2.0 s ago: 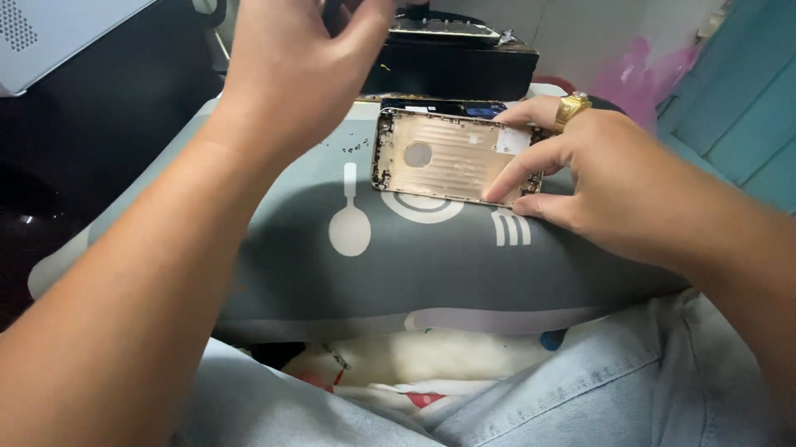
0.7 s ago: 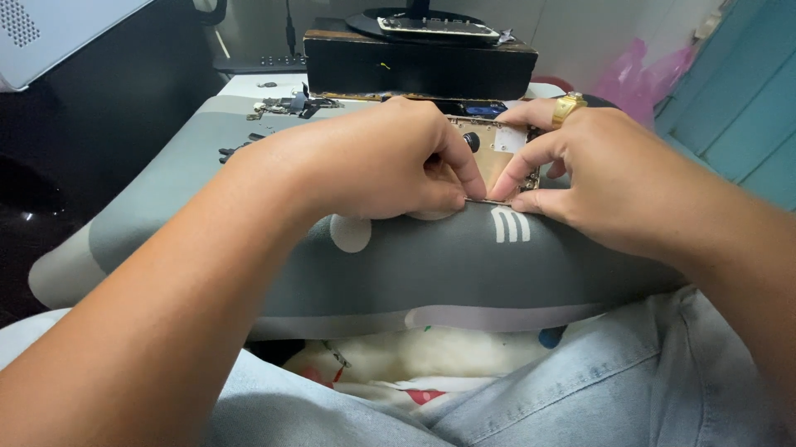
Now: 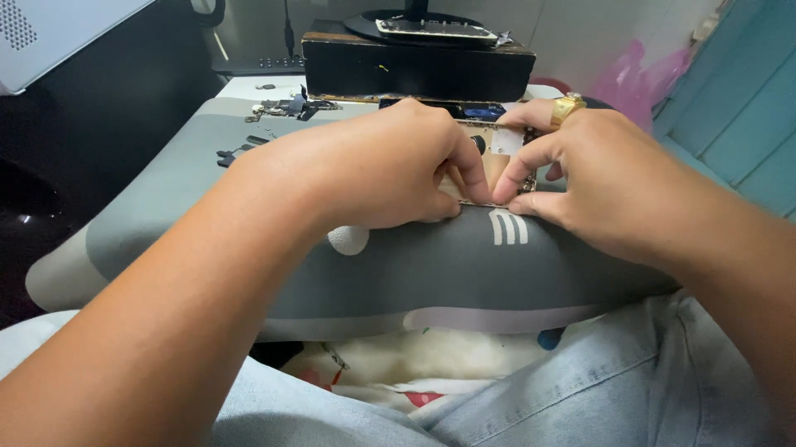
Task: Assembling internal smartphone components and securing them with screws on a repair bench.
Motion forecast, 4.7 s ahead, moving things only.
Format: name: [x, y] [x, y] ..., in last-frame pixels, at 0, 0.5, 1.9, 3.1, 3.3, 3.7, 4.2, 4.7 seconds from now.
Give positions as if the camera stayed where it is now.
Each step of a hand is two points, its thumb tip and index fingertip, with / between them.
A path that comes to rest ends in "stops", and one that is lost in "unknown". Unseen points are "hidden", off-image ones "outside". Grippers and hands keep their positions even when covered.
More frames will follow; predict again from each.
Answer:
gold smartphone back housing: [488, 164] [490, 162] [489, 160] [491, 160] [490, 159] [491, 156] [451, 163] [454, 145]
black precision screwdriver: [476, 145] [474, 139] hidden hidden hidden hidden [406, 54] [409, 36]
left hand: [440, 200]/[481, 210] [432, 196]/[477, 212] [429, 198]/[449, 230] [441, 200]/[448, 224] [447, 202]/[454, 217] [441, 202]/[469, 229] [427, 141]/[418, 136] [433, 119]/[429, 109]
right hand: [509, 208]/[499, 209] [508, 210]/[499, 212] [504, 208]/[498, 214] [507, 210]/[503, 216] [509, 210]/[504, 215] [505, 210]/[499, 214] [504, 205]/[498, 216] [496, 193]/[493, 186]

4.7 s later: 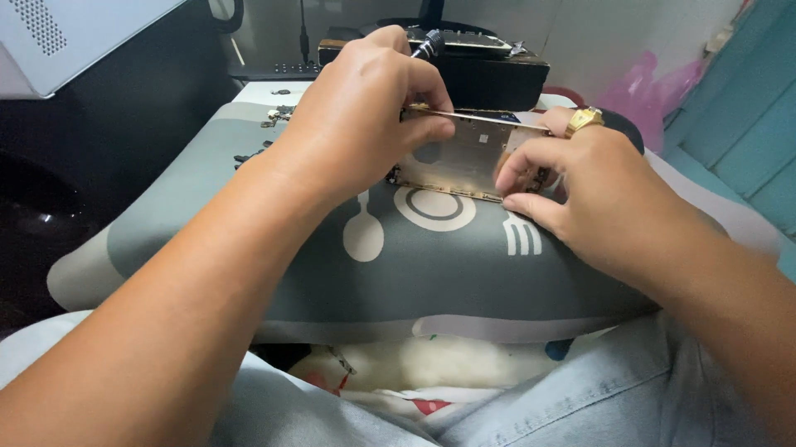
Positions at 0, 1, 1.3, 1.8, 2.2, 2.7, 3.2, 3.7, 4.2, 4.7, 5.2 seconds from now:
black precision screwdriver: [427, 47] [430, 57] [420, 38] [292, 55] [309, 77] [308, 76] [309, 80] [309, 84] [281, 68] [296, 94] [339, 60]
left hand: [447, 129]/[444, 119] [446, 132]/[443, 120] [429, 103]/[438, 95] [295, 44]/[292, 43] [314, 72]/[294, 30] [311, 67]/[289, 28] [313, 72]/[294, 32] [307, 54]/[288, 22] [280, 45]/[268, 40] [306, 82]/[277, 31] [343, 12]/[297, 21]

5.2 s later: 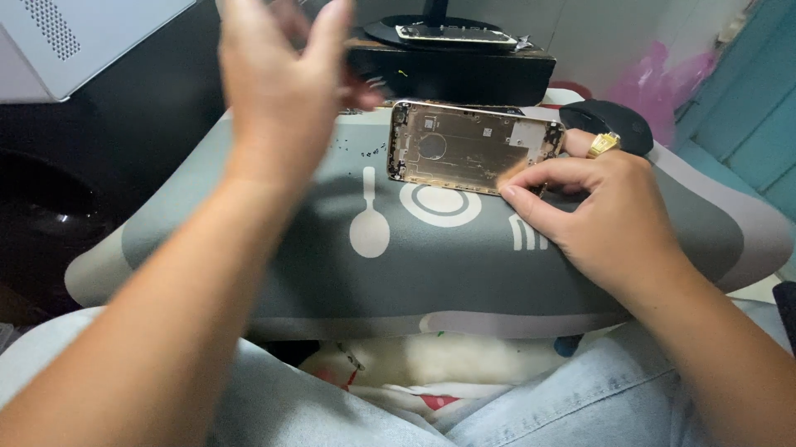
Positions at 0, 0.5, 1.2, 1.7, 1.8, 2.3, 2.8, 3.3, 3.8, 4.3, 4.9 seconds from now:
gold smartphone back housing: [473, 149] [505, 146] [510, 148] [510, 149] [510, 149] [502, 154] [502, 155] [482, 157] stops
black precision screwdriver: [342, 60] [465, 103] [465, 106] [467, 106] [467, 107] [472, 91] [477, 94] [501, 102] stops
left hand: [345, 13]/[300, 22] [487, 87]/[448, 36] [488, 92]/[451, 44] [489, 93]/[453, 44] [489, 95]/[453, 44] [492, 84]/[469, 18] [495, 103]/[485, 30] [510, 86]/[517, 23] [520, 89]/[540, 24] [506, 78]/[538, 24] [515, 78]/[535, 29]

